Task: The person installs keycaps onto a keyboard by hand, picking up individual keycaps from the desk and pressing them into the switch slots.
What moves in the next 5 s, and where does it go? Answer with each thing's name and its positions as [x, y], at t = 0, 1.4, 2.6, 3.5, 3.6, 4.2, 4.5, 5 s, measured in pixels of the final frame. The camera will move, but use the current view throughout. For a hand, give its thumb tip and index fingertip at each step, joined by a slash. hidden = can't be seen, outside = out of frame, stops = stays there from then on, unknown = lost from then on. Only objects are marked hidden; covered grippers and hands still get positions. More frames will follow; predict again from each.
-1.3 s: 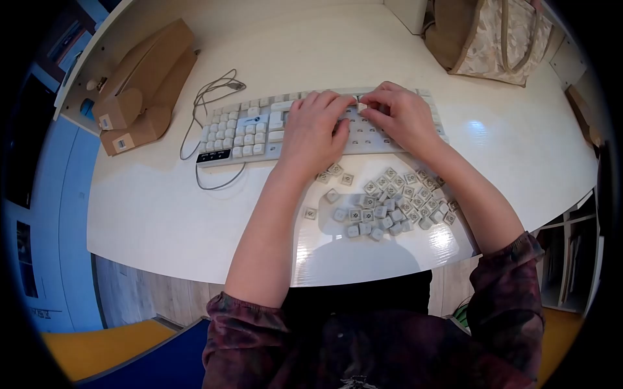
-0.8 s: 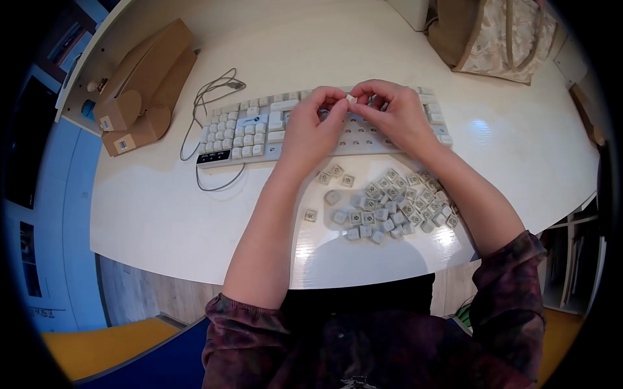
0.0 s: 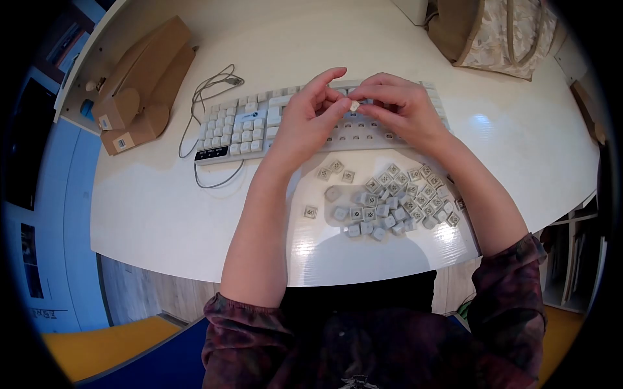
white keycap: [354, 106] [361, 101] [368, 102] stops
white keycap: [336, 166] [336, 166] [336, 166] [336, 166] [336, 166] [365, 96] stops
left hand: [350, 102]/[346, 74] [340, 122]/[355, 101] [343, 122]/[359, 106] [333, 102]/[339, 90] [335, 102]/[340, 91] [368, 111]/[370, 82] stops
right hand: [362, 109]/[354, 95] [365, 103]/[367, 100] [385, 94]/[372, 84] [346, 182]/[340, 164] [345, 180]/[341, 164] [377, 92]/[371, 99] [378, 95]/[373, 101] [379, 95]/[367, 93]

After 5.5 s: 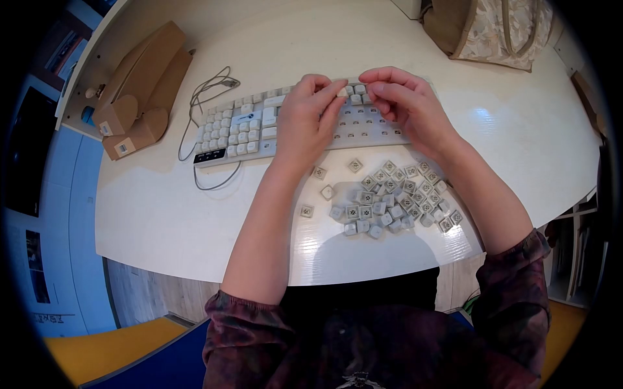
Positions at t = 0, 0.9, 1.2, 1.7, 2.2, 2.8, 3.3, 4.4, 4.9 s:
left hand: [339, 99]/[343, 81] [338, 106]/[341, 92] [333, 106]/[338, 93] [335, 108]/[339, 96] [340, 104]/[337, 96] [338, 105]/[336, 95] [340, 105]/[334, 98] [337, 107]/[339, 102] [338, 103]/[336, 95]
right hand: [373, 86]/[359, 80] [367, 113]/[351, 97] [364, 114]/[348, 96] [360, 112]/[351, 101] [360, 112]/[349, 98] [361, 114]/[350, 103] [359, 113]/[350, 99] stops

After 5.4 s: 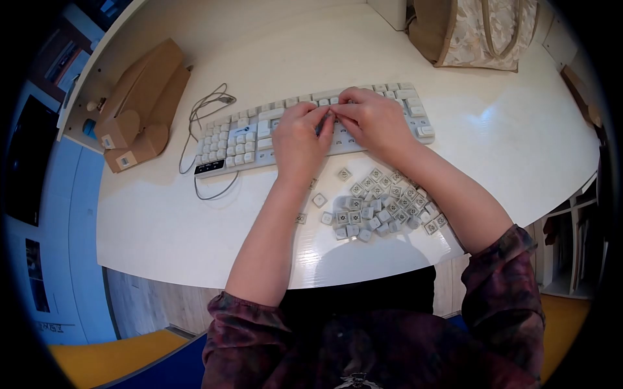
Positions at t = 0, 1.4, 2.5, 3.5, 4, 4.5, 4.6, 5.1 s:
left hand: [329, 117]/[326, 111] [323, 117]/[323, 110] [312, 110]/[314, 104] [323, 115]/[319, 108] [329, 115]/[320, 110] [322, 114]/[324, 100] [320, 113]/[321, 95] [316, 109]/[316, 94]
right hand: [342, 118]/[336, 110] [342, 127]/[331, 116] [333, 112]/[330, 104] [335, 111]/[331, 107] [336, 109]/[330, 107] [333, 109]/[333, 100] [333, 109]/[332, 100] [335, 113]/[330, 107]

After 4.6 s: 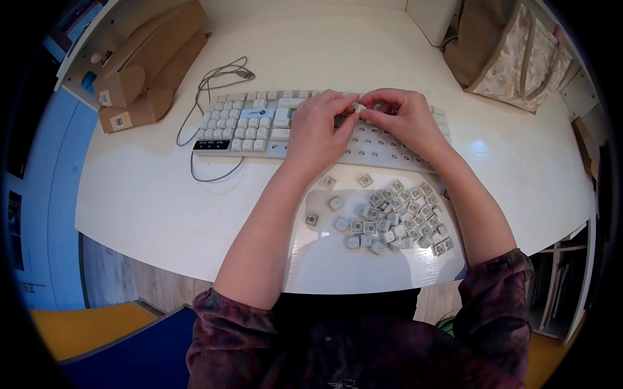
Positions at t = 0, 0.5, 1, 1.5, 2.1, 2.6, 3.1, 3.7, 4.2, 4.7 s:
left hand: [350, 115]/[354, 96] [346, 110]/[348, 94] [348, 111]/[347, 96] [347, 111]/[347, 95] [348, 112]/[349, 96] [349, 112]/[349, 96] [345, 108]/[350, 97] [358, 120]/[352, 111] stops
right hand: [364, 114]/[363, 103] [365, 119]/[360, 111] [364, 118]/[362, 110] [365, 114]/[361, 108] [364, 119]/[361, 111] [364, 116]/[362, 110] [371, 125]/[362, 112] [366, 114]/[370, 112] [370, 111]/[374, 112] [367, 117]/[367, 112]

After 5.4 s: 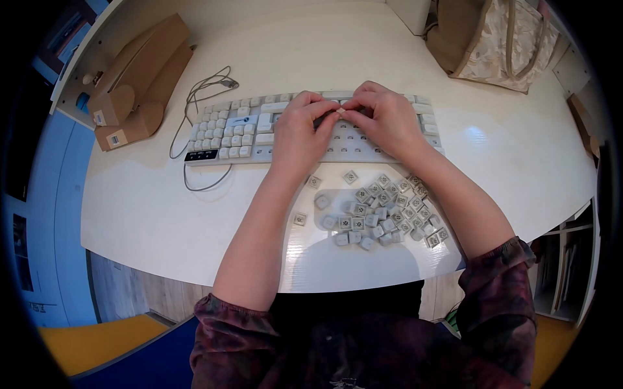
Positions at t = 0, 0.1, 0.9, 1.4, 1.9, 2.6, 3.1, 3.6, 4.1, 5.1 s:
right hand: [347, 113]/[350, 112] [347, 113]/[350, 112] [349, 115]/[350, 111] [349, 114]/[347, 111] [346, 108]/[345, 104] [347, 117]/[344, 111] [346, 117]/[344, 107] [348, 114]/[345, 108] [354, 119]/[348, 112] [356, 105]/[349, 100]

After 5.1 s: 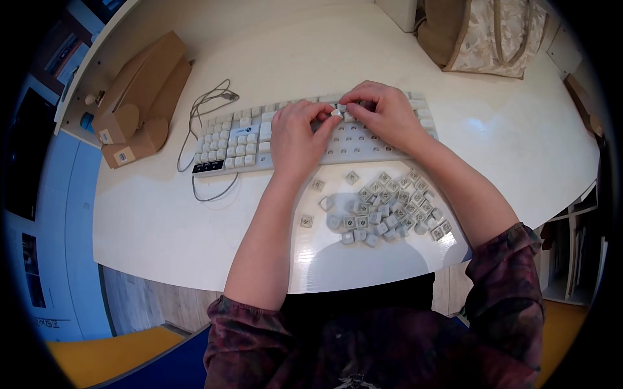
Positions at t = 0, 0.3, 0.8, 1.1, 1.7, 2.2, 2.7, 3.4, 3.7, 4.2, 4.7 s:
left hand: [335, 119]/[327, 110] [335, 119]/[329, 110] [335, 118]/[331, 112] [334, 119]/[331, 112] [335, 120]/[332, 113] [339, 121]/[335, 107] [338, 122]/[331, 114] [335, 122]/[327, 115] [336, 119]/[329, 115] [334, 109]/[326, 104] [333, 100]/[327, 99]
right hand: [351, 107]/[344, 103] [348, 106]/[345, 102] [339, 106]/[346, 93] [339, 108]/[345, 92] [337, 110]/[341, 96] [338, 111]/[341, 94] [337, 111]/[340, 96] [342, 92]/[340, 92] [397, 81]/[390, 82] [414, 192]/[426, 156] [411, 168]/[408, 148]

